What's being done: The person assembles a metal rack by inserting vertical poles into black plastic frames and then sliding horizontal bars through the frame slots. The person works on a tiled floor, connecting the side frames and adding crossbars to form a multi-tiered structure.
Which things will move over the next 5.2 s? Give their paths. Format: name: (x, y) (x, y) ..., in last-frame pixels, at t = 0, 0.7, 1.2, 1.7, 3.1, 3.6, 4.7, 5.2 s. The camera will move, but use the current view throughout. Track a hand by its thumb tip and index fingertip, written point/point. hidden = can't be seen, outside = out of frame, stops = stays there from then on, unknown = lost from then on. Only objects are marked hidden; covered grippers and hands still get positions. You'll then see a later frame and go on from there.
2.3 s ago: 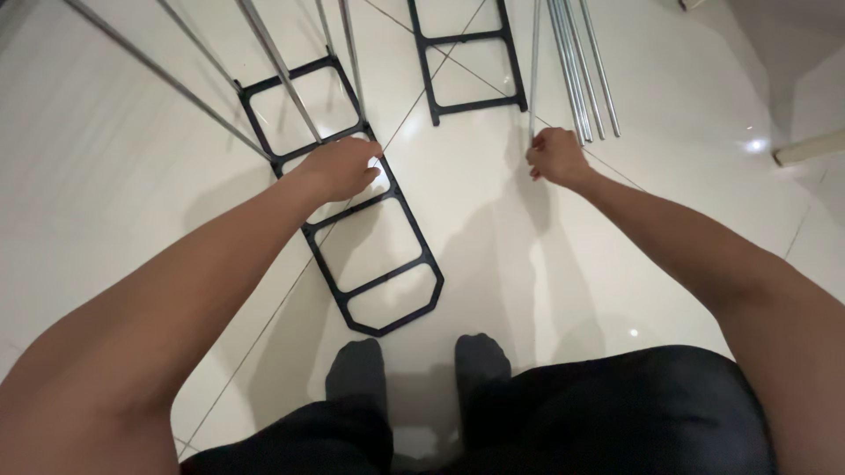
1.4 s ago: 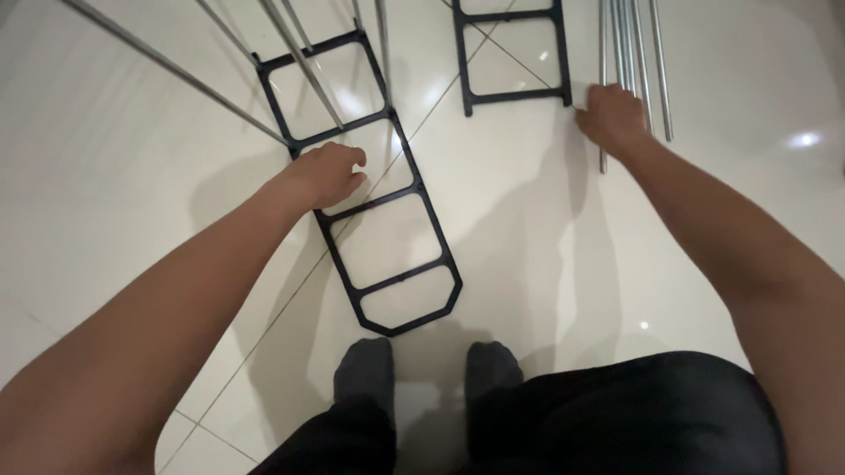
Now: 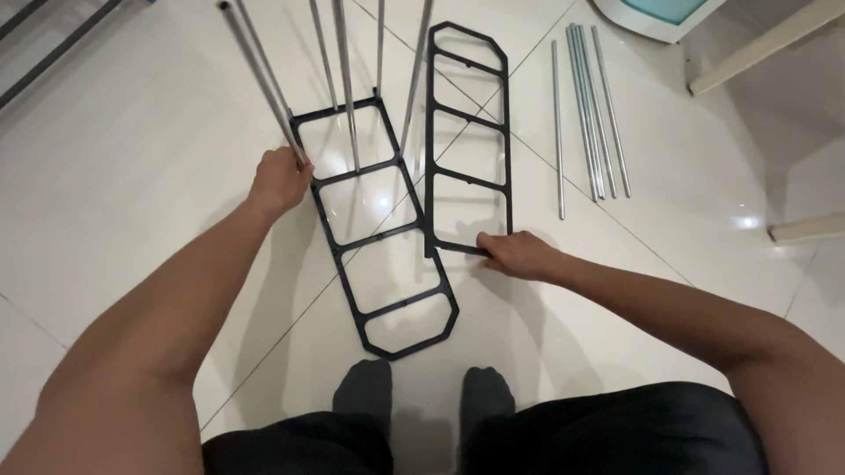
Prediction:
black side frame fitted with metal poles: (374, 224) (347, 185) (411, 154) (455, 164) stops
black ladder-shaped plastic side frame: (469, 139) (462, 87) (502, 3) outside outside outside outside outside
left hand: (309, 167)/(305, 166) (274, 186)/(270, 197) (417, 219)/(406, 203) (369, 226)/(356, 233) outside outside outside outside
right hand: (484, 265)/(487, 250) (458, 183)/(468, 166) (537, 63)/(541, 61) outside outside (493, 64)/(457, 56) (442, 91)/(439, 95) (445, 88)/(436, 91)

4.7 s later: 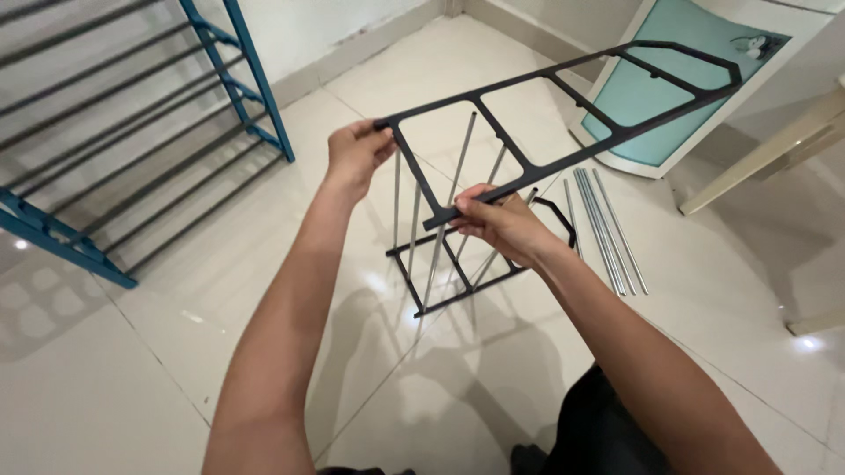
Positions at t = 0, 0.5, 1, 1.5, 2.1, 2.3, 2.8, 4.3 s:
black ladder-shaped plastic side frame: (561, 116) (567, 119) (571, 137) (557, 145) (567, 144) (568, 147) (568, 138) (554, 148)
left hand: (388, 131)/(388, 125) (397, 127)/(382, 113) (419, 207)/(426, 197) (447, 217)/(451, 214) (450, 222)/(456, 223) (449, 221)/(454, 220) (406, 159)/(411, 162) (431, 158)/(433, 173)

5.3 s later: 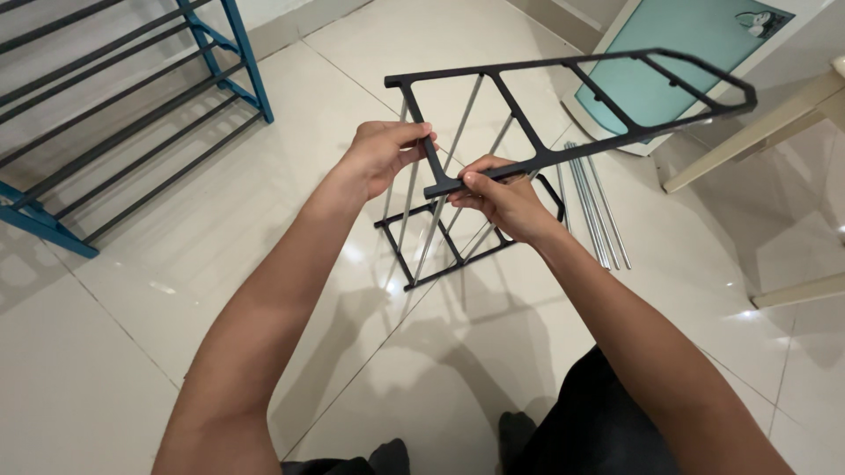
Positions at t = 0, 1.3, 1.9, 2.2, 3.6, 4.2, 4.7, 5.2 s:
black ladder-shaped plastic side frame: (568, 108) (569, 107) (568, 115) (565, 117) (583, 119) (577, 128) (583, 130) (593, 127)
left hand: (424, 124)/(429, 135) (427, 121)/(421, 121) (438, 202)/(441, 195) (444, 197)/(446, 200) (441, 167)/(446, 187) (437, 184)/(445, 176) (439, 184)/(447, 177) (441, 187)/(450, 187)

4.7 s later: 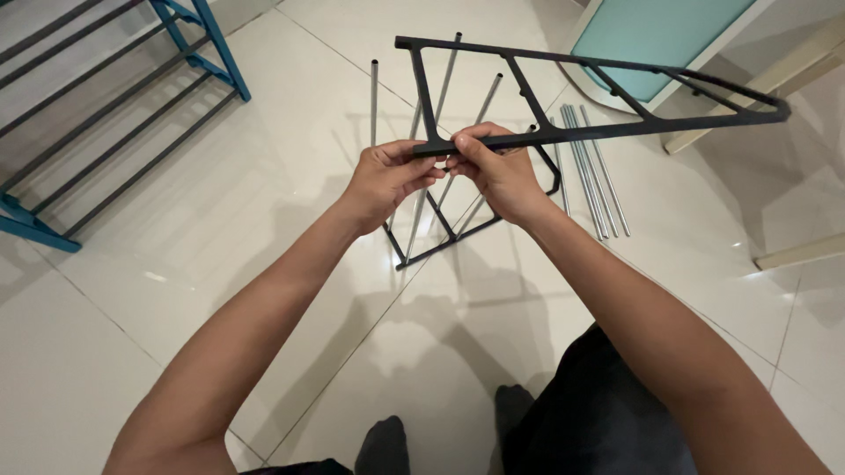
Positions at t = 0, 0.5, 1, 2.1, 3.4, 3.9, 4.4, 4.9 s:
black side frame fitted with metal poles: (461, 207) (461, 207) (461, 207) (461, 207) (461, 207) (461, 207) (429, 201) (412, 204)
black ladder-shaped plastic side frame: (581, 95) (592, 91) (583, 98) (569, 88) (535, 88) (534, 84) (539, 91) (532, 72)
left hand: (429, 157)/(437, 150) (431, 161)/(440, 160) (410, 143)/(433, 155) (424, 147)/(424, 156) (407, 104)/(411, 114) (361, 47)/(368, 64) (376, 55)/(387, 65) (380, 61)/(388, 52)
right hand: (465, 135)/(459, 139) (463, 140)/(458, 143) (463, 141)/(459, 147) (454, 147)/(453, 153) (458, 158)/(454, 165) (466, 142)/(481, 200) (432, 50)/(437, 68) (393, 39)/(388, 56)

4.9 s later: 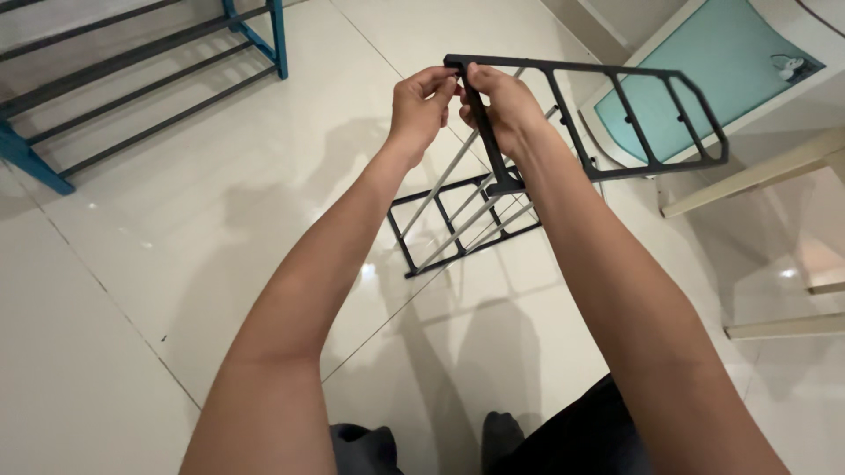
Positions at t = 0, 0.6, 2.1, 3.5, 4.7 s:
black ladder-shaped plastic side frame: (591, 121) (590, 113) (574, 129) (570, 135) (578, 123)
left hand: (454, 79)/(462, 74) (455, 77)/(458, 77) (450, 76)/(444, 71) (453, 77)/(460, 75) (452, 80)/(461, 78)

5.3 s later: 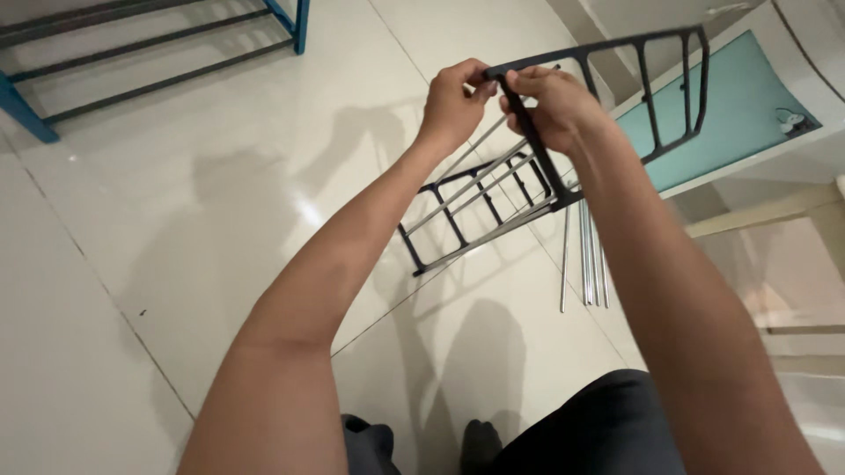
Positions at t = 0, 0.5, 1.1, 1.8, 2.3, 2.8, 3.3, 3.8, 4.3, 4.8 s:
black side frame fitted with metal poles: (473, 208) (472, 188) (477, 189) (481, 185) (484, 184) (498, 183) (507, 173) (535, 177) stops
black ladder-shaped plastic side frame: (607, 108) (615, 83) (622, 78) (622, 86) (615, 86) (588, 83) (577, 81) (564, 70) (573, 52) (581, 48)
left hand: (492, 82)/(494, 80) (529, 100)/(531, 99) (522, 102)/(532, 101) (519, 106)/(526, 97) (528, 75)/(516, 97) (496, 70)/(498, 95) (474, 59)/(470, 94) (561, 91)/(556, 68) (563, 108)/(552, 95) (577, 111)/(561, 105)
right hand: (512, 71)/(511, 81) (549, 87)/(542, 100) (549, 95)/(544, 101) (541, 96)/(537, 107) (524, 91)/(522, 107) (597, 84)/(599, 81) (625, 113)/(593, 111) (594, 113)/(561, 118) (566, 106)/(545, 104) (548, 111)/(537, 99)

